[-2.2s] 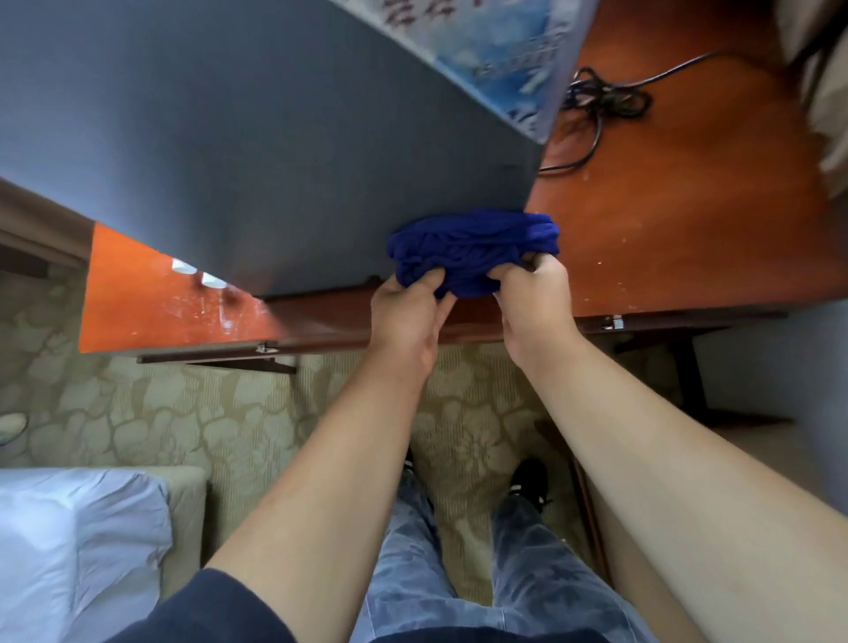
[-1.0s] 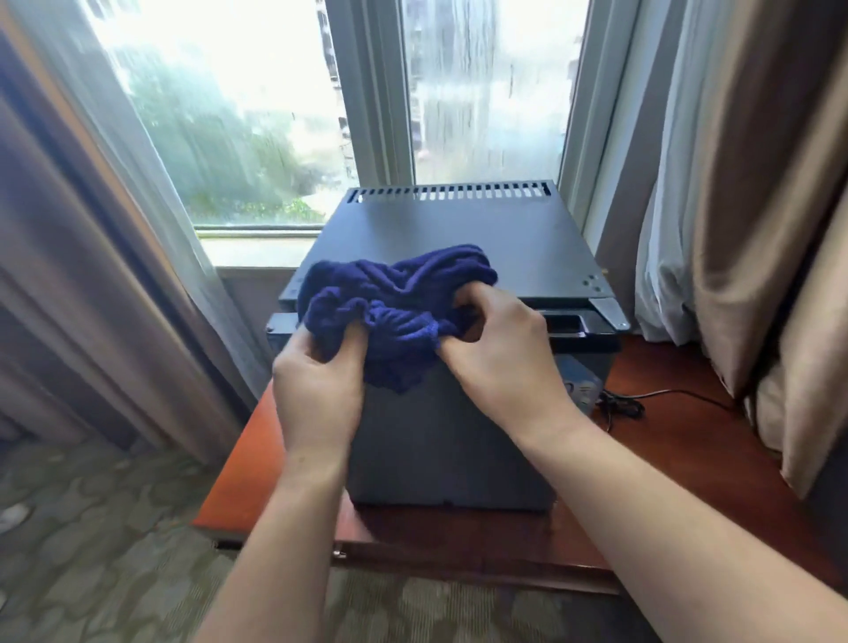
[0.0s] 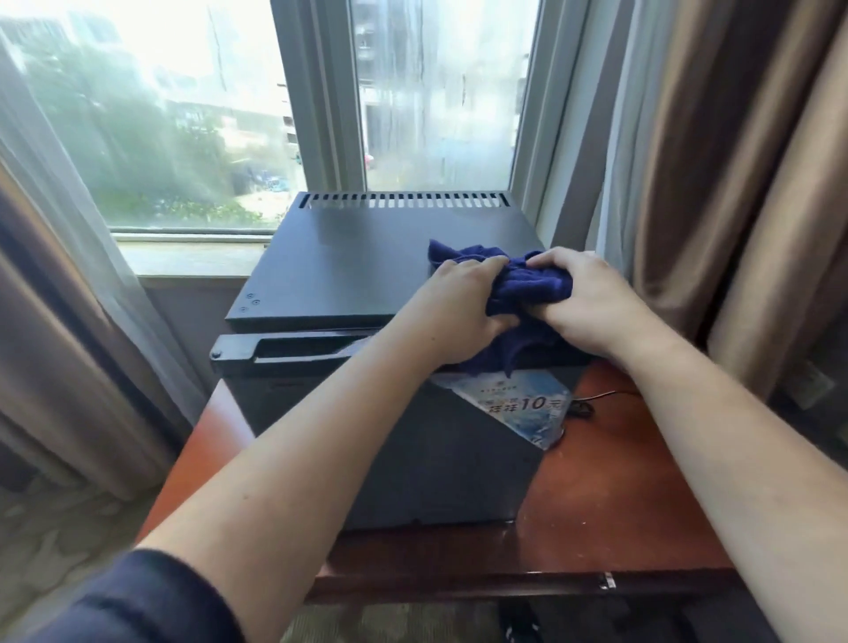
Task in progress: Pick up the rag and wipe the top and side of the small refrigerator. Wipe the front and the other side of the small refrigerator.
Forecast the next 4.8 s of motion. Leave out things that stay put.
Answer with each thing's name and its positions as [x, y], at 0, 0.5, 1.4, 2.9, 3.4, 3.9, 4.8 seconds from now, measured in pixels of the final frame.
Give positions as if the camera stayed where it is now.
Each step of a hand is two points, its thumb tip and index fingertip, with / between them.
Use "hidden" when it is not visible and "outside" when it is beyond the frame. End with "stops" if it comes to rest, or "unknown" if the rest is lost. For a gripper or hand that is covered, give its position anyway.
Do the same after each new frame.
blue cloth rag: [514, 300] [526, 251] [603, 352] [565, 418] [626, 286] [527, 436] [600, 321]
left hand: [516, 317]/[507, 265] [532, 260]/[525, 223] [616, 370]/[618, 326] [588, 433]/[579, 428] [656, 305]/[606, 313] [550, 452]/[536, 440] [618, 310]/[600, 307]
right hand: [515, 305]/[520, 270] [541, 250]/[536, 227] [605, 335]/[578, 325] [555, 438]/[542, 424] unknown

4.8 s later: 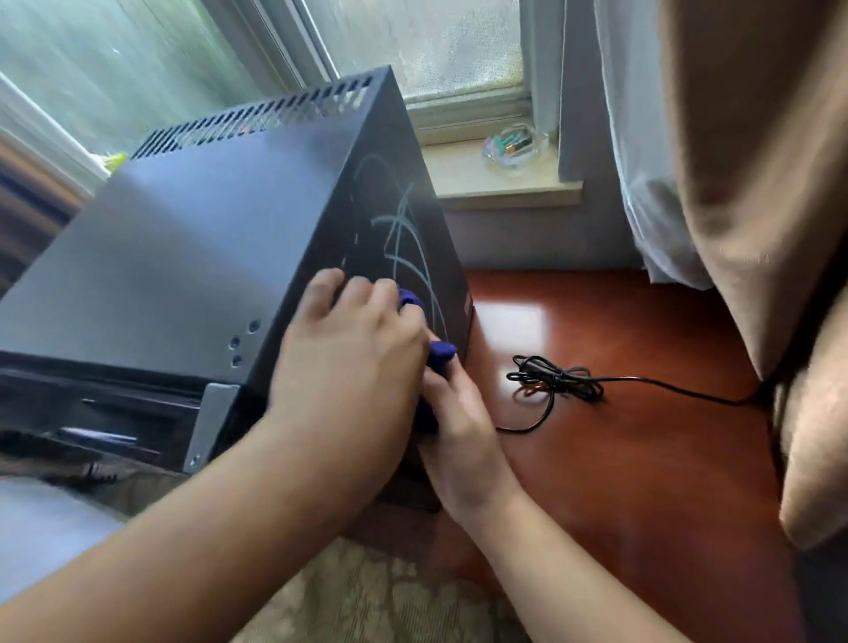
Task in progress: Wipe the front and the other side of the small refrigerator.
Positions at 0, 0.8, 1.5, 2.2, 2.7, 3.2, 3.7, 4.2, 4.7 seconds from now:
blue cloth rag: [427, 342] [411, 229] [391, 175] [414, 320] [394, 365] [444, 235] [445, 397] [439, 245] [454, 416]
left hand: [401, 347]/[418, 322] [397, 234]/[415, 195] [374, 149]/[418, 131] [413, 307]/[417, 295] [383, 340]/[411, 337] [438, 200]/[434, 204] [447, 372]/[448, 360] [429, 224]/[448, 229] [452, 390]/[455, 383]
right hand: [394, 370]/[399, 329] [401, 213]/[410, 191] [405, 142]/[410, 134] [425, 305]/[430, 288] [375, 379]/[410, 334] [436, 239]/[447, 231] [426, 406]/[447, 372] [427, 254]/[441, 237] [443, 425]/[451, 406]

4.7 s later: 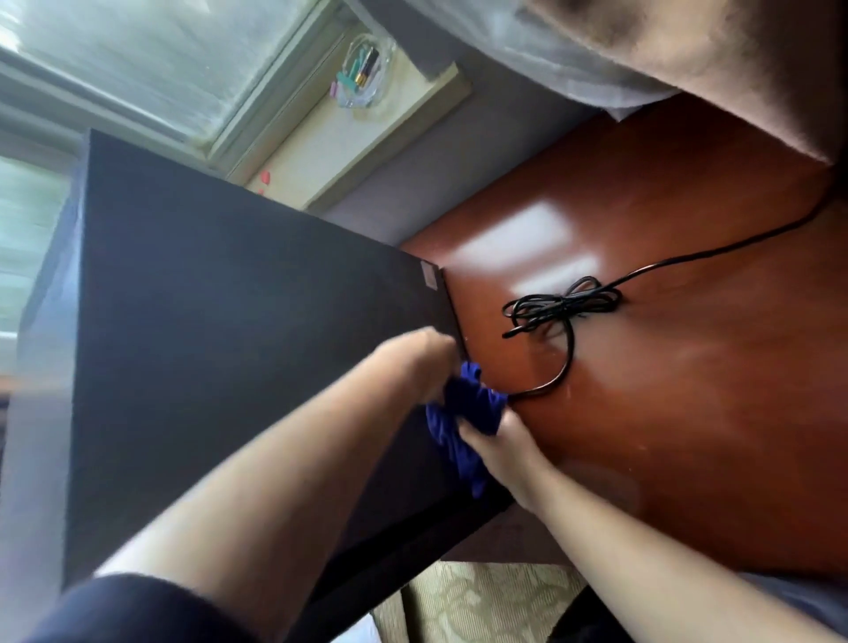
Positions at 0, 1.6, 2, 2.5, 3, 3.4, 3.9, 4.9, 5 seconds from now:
blue cloth rag: [464, 418] [415, 300] [414, 320] [73, 205] [358, 361] [481, 454] [421, 562] outside outside
left hand: [442, 399]/[446, 385] [387, 274]/[395, 265] [384, 293]/[390, 286] outside/[27, 176] [312, 361]/[318, 326] [450, 428]/[452, 415] [348, 560]/[363, 568] outside outside
right hand: [460, 430]/[459, 404] [405, 303]/[411, 300] [399, 326]/[408, 311] [42, 243]/[108, 202] [355, 381]/[357, 361] [479, 468]/[473, 447] [407, 527]/[395, 527] outside outside

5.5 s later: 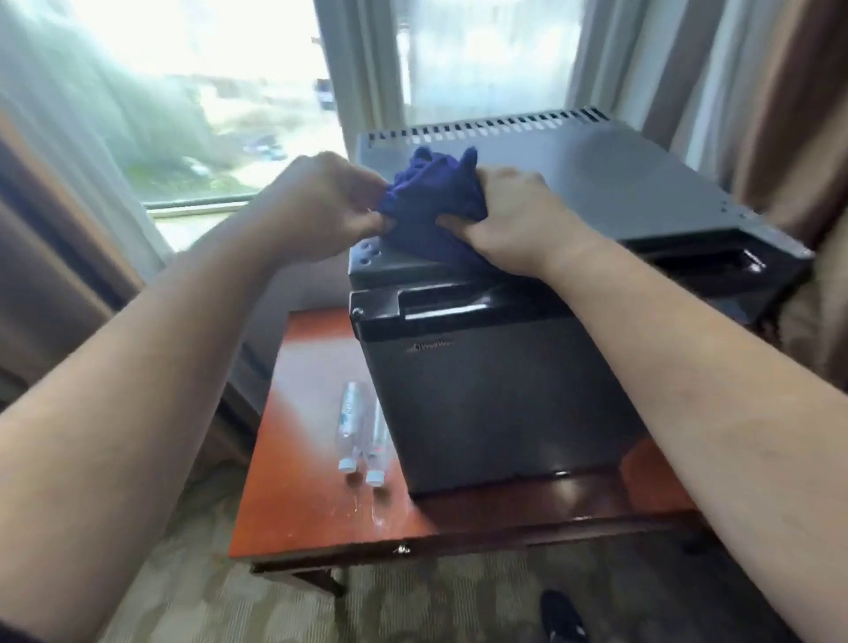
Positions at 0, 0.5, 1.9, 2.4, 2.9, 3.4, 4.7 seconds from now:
blue cloth rag: [431, 202] [645, 315] [295, 243] [337, 208] [346, 184] [334, 308] [356, 284]
left hand: [395, 227]/[398, 225] [561, 294]/[589, 273] [273, 267]/[291, 202] [327, 222]/[336, 158] [333, 202]/[349, 149] [324, 304]/[344, 268] [338, 283]/[361, 250]
right hand: [452, 224]/[458, 203] [613, 331]/[665, 292] [295, 291]/[297, 246] [326, 225]/[340, 203] [348, 203]/[349, 182] [327, 331]/[344, 316] [352, 311]/[366, 292]

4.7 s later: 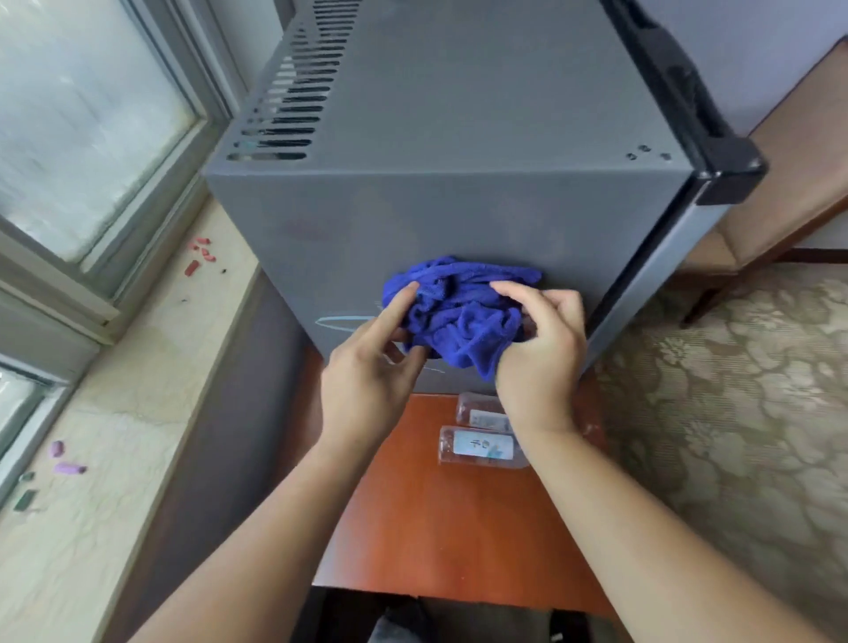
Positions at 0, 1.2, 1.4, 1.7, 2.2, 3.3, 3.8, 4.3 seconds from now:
blue cloth rag: [460, 309] [321, 329] [352, 335] [508, 344] [549, 357] [535, 362] [464, 365] [386, 398]
left hand: [423, 350]/[410, 284] [301, 356]/[275, 313] [332, 364]/[311, 320] [486, 374]/[468, 324] [521, 381]/[511, 336] [519, 389]/[506, 354] [433, 378]/[422, 362] [370, 394]/[364, 395]
right hand: [493, 326]/[497, 286] [344, 340]/[351, 317] [374, 340]/[378, 317] [531, 356]/[547, 334] [559, 366]/[573, 347] [545, 374]/[560, 355] [465, 376]/[473, 359] [389, 397]/[403, 379]

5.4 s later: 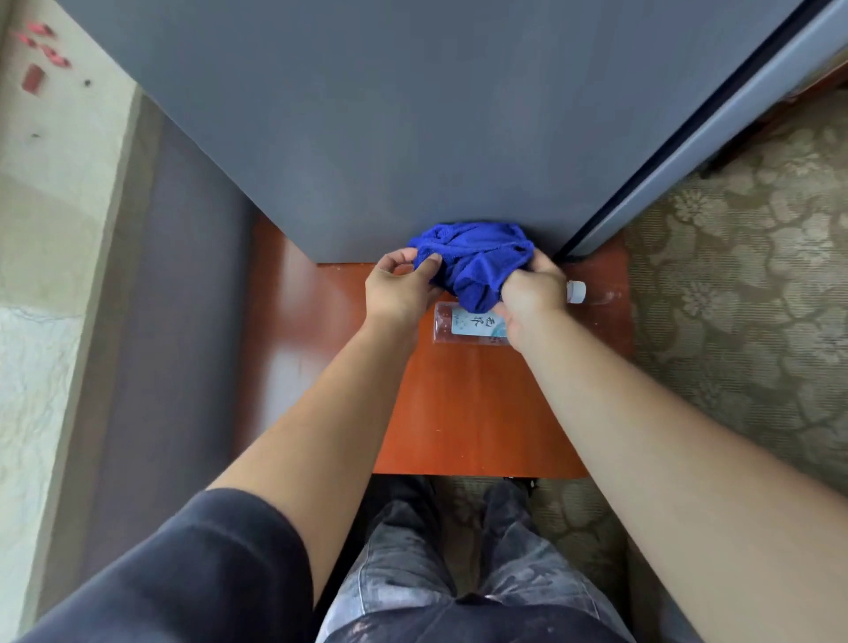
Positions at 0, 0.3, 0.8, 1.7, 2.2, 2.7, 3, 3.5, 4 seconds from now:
blue cloth rag: [474, 260] [473, 266] [455, 264] [432, 262] [539, 270] [583, 270] [585, 274] [598, 276] [583, 276]
clear plastic bottle with white cap: [474, 323] [474, 323] [474, 323] [474, 323] [474, 323] [474, 323] [576, 411] [607, 355] [610, 352]
clear plastic bottle with white cap: [570, 292] [570, 292] [570, 292] [503, 290] [546, 327] stops
left hand: [440, 259]/[423, 258] [440, 269]/[427, 268] [419, 263]/[418, 261] [426, 264]/[429, 262] [527, 263]/[529, 256] [567, 251]/[561, 258] [566, 254]/[560, 258] [595, 322]/[574, 255] [553, 303]/[569, 272]
right hand: [484, 258]/[494, 238] [485, 270]/[489, 254] [467, 270]/[464, 256] [456, 264]/[443, 252] [567, 278]/[594, 265] [601, 392]/[606, 425] [539, 397]/[546, 409] [573, 339]/[602, 361] [563, 348]/[595, 350]

